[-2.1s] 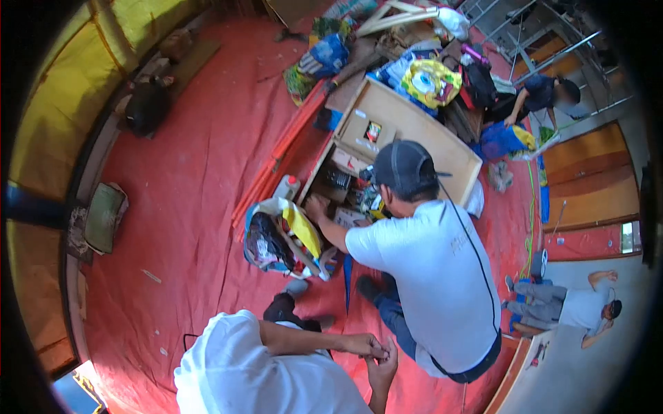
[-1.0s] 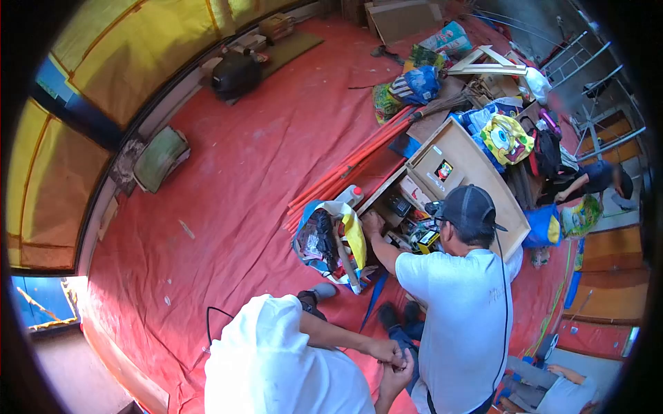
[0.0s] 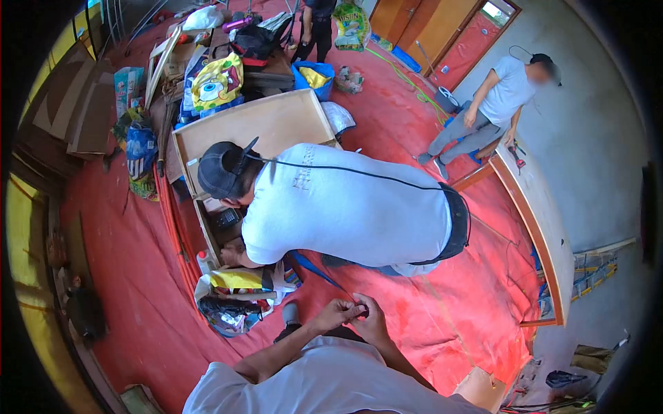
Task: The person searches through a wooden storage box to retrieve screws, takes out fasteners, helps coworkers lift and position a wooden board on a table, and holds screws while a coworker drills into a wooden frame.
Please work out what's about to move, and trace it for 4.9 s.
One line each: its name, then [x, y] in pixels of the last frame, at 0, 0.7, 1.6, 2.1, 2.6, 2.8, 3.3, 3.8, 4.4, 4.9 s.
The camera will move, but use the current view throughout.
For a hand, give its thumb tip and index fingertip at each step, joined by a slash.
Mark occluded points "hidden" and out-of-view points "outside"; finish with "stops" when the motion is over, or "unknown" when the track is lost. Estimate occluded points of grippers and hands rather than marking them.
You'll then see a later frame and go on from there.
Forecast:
left hand: [362, 307]/[363, 317] [358, 304]/[358, 313] [355, 301]/[349, 314] [353, 302]/[352, 314] [353, 307]/[350, 318] [355, 309]/[354, 318] stops
right hand: [349, 314]/[357, 296] [348, 312]/[352, 293] [343, 312]/[347, 289] [341, 313]/[346, 289] [340, 315]/[344, 291] [343, 317]/[345, 294] stops

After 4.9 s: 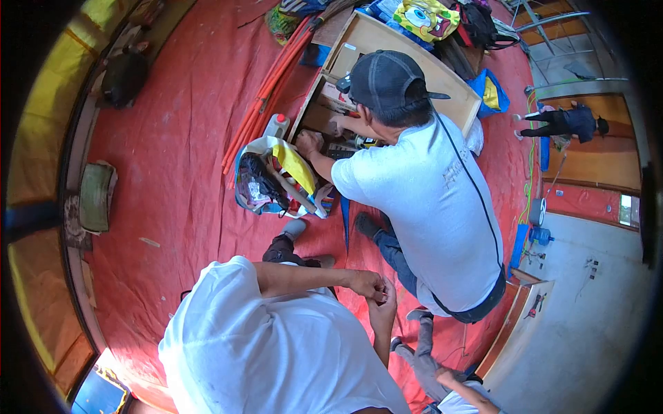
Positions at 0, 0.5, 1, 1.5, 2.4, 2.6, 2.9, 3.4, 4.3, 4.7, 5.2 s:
right hand: [368, 295]/[384, 278] [366, 292]/[382, 275] [364, 292]/[380, 275] [364, 294]/[379, 280] [364, 297]/[379, 281] [366, 296]/[380, 282] [365, 296]/[381, 282] [367, 296]/[371, 289] [364, 297]/[366, 298] [365, 304]/[366, 307] [367, 300]/[370, 296]

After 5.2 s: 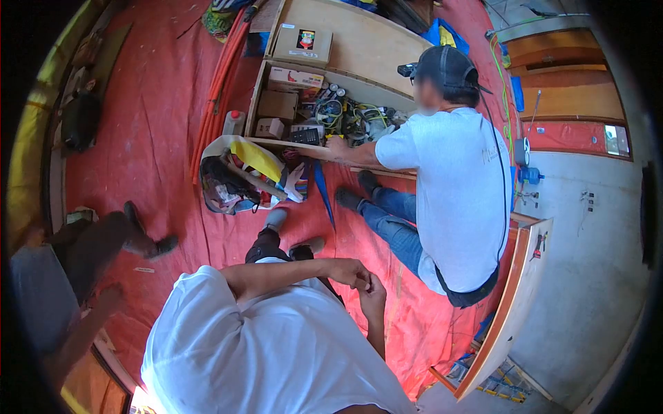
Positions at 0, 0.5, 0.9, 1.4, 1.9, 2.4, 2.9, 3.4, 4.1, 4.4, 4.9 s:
left hand: [366, 288]/[365, 289] [363, 296]/[363, 296] [365, 300]/[365, 297] [363, 296]/[354, 295] [360, 295]/[360, 293] [362, 298]/[362, 296] [361, 291]/[359, 292] [368, 285]/[370, 290] [374, 283]/[376, 288] [374, 289]/[379, 290] [376, 282]/[363, 286]
right hand: [360, 281]/[362, 275] [357, 286]/[363, 281] [355, 287]/[358, 275] [349, 285]/[351, 280] [355, 282]/[356, 274] [352, 283]/[355, 279] [350, 265]/[354, 260] [352, 255]/[353, 251] [363, 276]/[365, 268] [366, 282]/[367, 275] [362, 272]/[363, 262]

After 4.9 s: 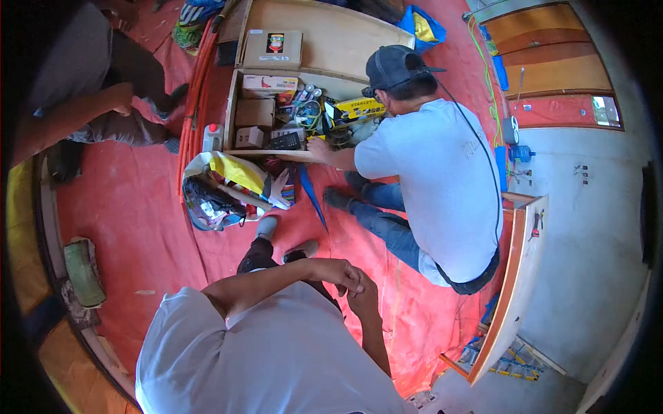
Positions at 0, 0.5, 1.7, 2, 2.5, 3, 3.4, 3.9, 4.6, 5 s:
left hand: [364, 291]/[351, 295] [360, 290]/[348, 295] [353, 333]/[363, 330] [349, 350]/[376, 343] [327, 259]/[334, 246] [299, 252]/[295, 246] [302, 249]/[299, 243] [302, 250]/[300, 242] stops
right hand: [350, 280]/[350, 269] [347, 283]/[348, 277] [374, 303]/[369, 305] [374, 325]/[386, 323] [398, 298]/[395, 297] [350, 325]/[352, 320] [354, 315]/[355, 312] [352, 315]/[353, 311] stops

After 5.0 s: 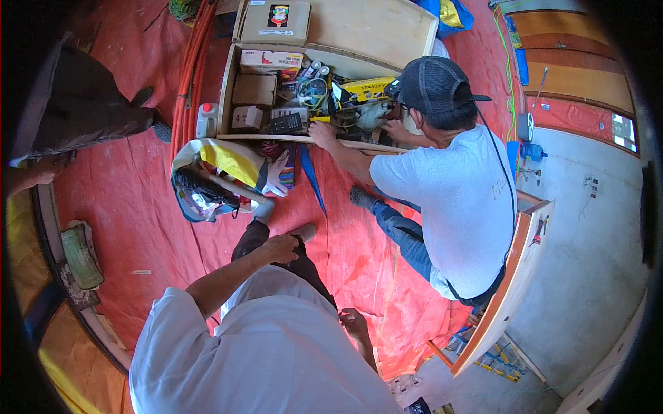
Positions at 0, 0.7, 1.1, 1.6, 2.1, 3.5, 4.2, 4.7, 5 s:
small cardboard box of black screws: hidden hidden [393, 156] [393, 156] [393, 156] [448, 250] [421, 255] [413, 265] [413, 266]
left hand: [296, 259]/[294, 246] [293, 264]/[292, 251] [292, 265]/[291, 254] [295, 265]/[293, 255] [308, 267]/[308, 256] [426, 259]/[416, 246] [408, 273]/[401, 259] [389, 281]/[386, 270] [389, 285]/[387, 274]
right hand: [339, 316]/[342, 311] [337, 317]/[340, 312] [335, 319]/[337, 315] [335, 320]/[338, 316] [338, 316]/[342, 312] [474, 277]/[482, 265] [444, 251]/[443, 251] [464, 281]/[460, 276] [463, 284]/[460, 278]

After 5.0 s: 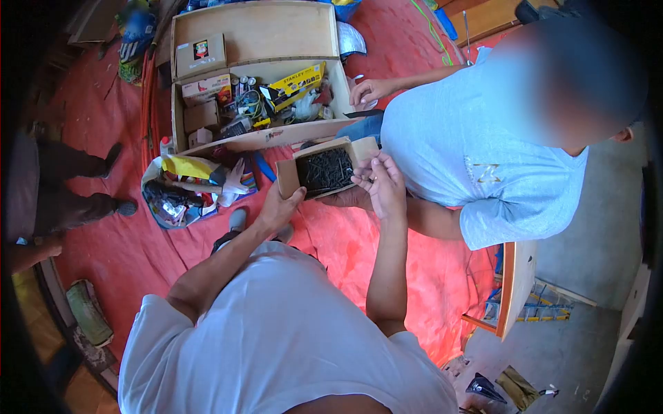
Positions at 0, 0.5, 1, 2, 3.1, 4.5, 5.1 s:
small cardboard box of black screws: [324, 170] [331, 172] [337, 176] [336, 186] [330, 176] [297, 199] [294, 189]
black screw: [367, 179] hidden hidden hidden hidden hidden [325, 205]
left hand: [303, 192]/[300, 185] [314, 193]/[306, 175] [315, 197]/[308, 175] [311, 207]/[305, 181] [309, 185]/[305, 175] [273, 229]/[271, 203] [263, 215]/[258, 191]
right hand: [376, 159]/[370, 155] [350, 171]/[355, 172] [358, 173]/[360, 172] [352, 191]/[354, 186] [350, 184]/[345, 183] [281, 203]/[294, 201] [333, 187]/[319, 203]

